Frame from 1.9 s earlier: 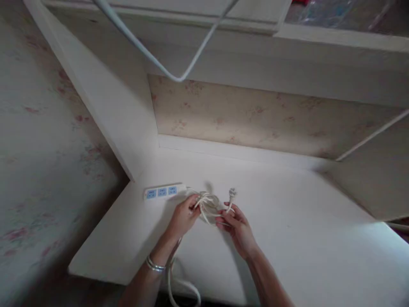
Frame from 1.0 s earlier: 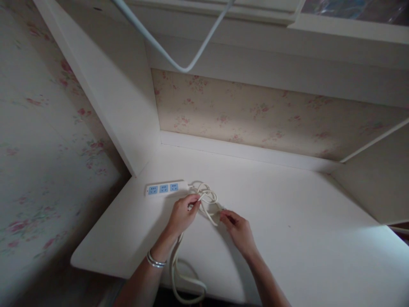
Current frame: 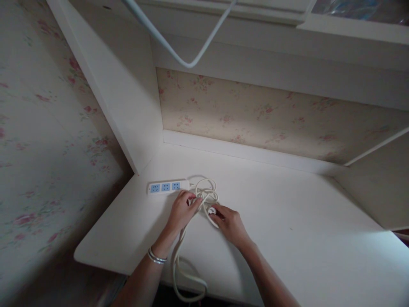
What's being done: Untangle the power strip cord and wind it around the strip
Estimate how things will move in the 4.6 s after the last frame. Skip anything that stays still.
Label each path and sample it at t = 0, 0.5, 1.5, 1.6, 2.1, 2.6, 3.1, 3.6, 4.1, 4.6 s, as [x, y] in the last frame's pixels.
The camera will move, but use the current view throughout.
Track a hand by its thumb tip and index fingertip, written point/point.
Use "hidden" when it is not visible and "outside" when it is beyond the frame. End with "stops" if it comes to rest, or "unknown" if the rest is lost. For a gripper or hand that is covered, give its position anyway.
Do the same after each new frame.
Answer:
left hand: [200, 199]/[197, 199] [200, 199]/[199, 201] [196, 190]/[196, 196] [197, 193]/[199, 198] [206, 204]/[205, 206] [211, 216]/[207, 197] [209, 209]/[204, 193] [215, 188]/[212, 174] [220, 170]/[218, 161] [201, 184]/[204, 180]
right hand: [212, 215]/[209, 210] [208, 217]/[205, 192] [217, 208]/[210, 195] [213, 206]/[206, 190] [215, 211]/[201, 196] unknown

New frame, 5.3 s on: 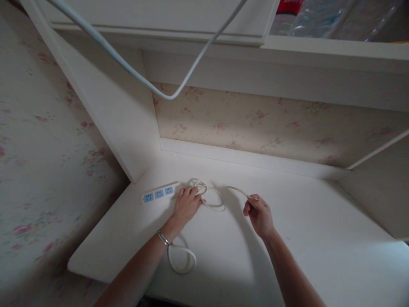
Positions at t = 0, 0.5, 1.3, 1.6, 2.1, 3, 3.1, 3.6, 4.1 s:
left hand: [202, 201]/[203, 200] [203, 194]/[201, 194] [201, 193]/[196, 190] [201, 193]/[195, 193] [189, 187]/[192, 195] [198, 216]/[198, 218] [198, 226]/[204, 225] [225, 236]/[218, 240] [210, 228]/[211, 238]
right hand: [250, 199]/[250, 203] [243, 198]/[242, 200] [239, 194]/[241, 187] [205, 204]/[204, 193] [234, 181]/[230, 188] [240, 186]/[236, 191] [240, 186]/[236, 190] [240, 187]/[235, 191] [241, 186]/[238, 188]

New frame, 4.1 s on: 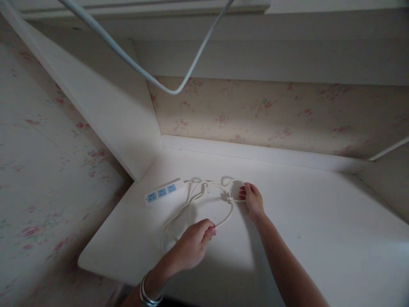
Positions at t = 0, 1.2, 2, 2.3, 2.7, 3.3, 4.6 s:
left hand: [213, 229]/[214, 239] [184, 210]/[185, 203] [189, 199]/[189, 206] [193, 204]/[192, 209] [192, 203]/[193, 210] [195, 207]/[196, 207] [207, 213]/[211, 208]
right hand: [247, 183]/[243, 185] [248, 222]/[239, 226] [220, 283]/[217, 298] [219, 278]/[214, 285] [255, 220]/[250, 218] [249, 214]/[243, 215] [212, 214]/[208, 211]

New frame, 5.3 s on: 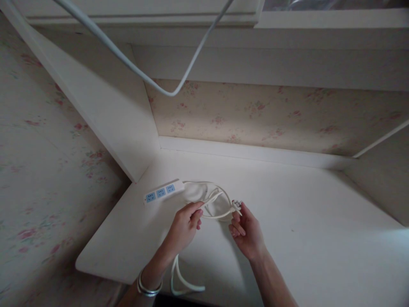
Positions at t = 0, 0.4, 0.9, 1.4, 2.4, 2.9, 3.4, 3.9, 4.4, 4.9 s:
left hand: [202, 211]/[206, 205] [207, 209]/[210, 205] [209, 211]/[214, 203] [215, 217]/[222, 208] [210, 224]/[219, 217] [194, 210]/[197, 209] [182, 192]/[184, 194] [185, 196]/[187, 203] [197, 225]/[197, 227] [192, 220]/[205, 216]
right hand: [242, 204]/[235, 209] [229, 214]/[224, 209] [218, 206]/[212, 203] [220, 205]/[213, 208] [222, 203]/[218, 196] [334, 174]/[322, 171] [369, 203]/[360, 197] [368, 213]/[359, 207] [319, 186]/[309, 183] [221, 177]/[220, 182]

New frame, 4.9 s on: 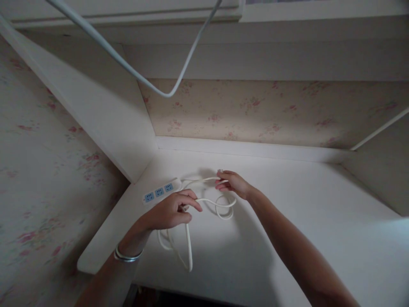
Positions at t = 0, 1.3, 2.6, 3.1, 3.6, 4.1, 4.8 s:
white power strip with blue sockets and cord: [162, 192] [160, 193] [153, 198] [151, 195] [149, 192] stops
left hand: [189, 218]/[202, 214] [195, 198]/[207, 190] [188, 181]/[189, 177] [178, 174]/[176, 171] [180, 168]/[178, 166] [194, 172]/[194, 172] [198, 178]/[197, 179]
right hand: [218, 175]/[217, 180] [195, 209]/[192, 196] [307, 208]/[310, 213] unknown

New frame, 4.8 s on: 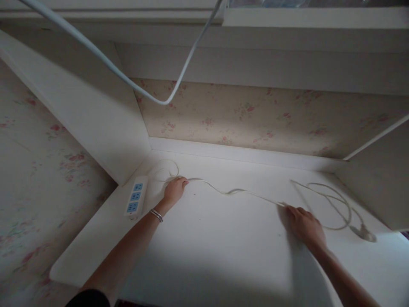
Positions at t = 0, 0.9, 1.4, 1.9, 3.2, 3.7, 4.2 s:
white power strip with blue sockets and cord: [135, 195] [136, 193] [124, 233] [134, 228] [140, 253] [155, 236] [164, 295]
left hand: [188, 182]/[188, 184] [144, 199]/[132, 192] [128, 243]/[133, 220] [124, 251]/[131, 216] [146, 257]/[150, 226] [153, 236]/[167, 209] [162, 296]/[188, 265]
right hand: [289, 214]/[286, 210] [293, 201]/[293, 193] [187, 204]/[184, 186] [141, 229]/[141, 224] unknown

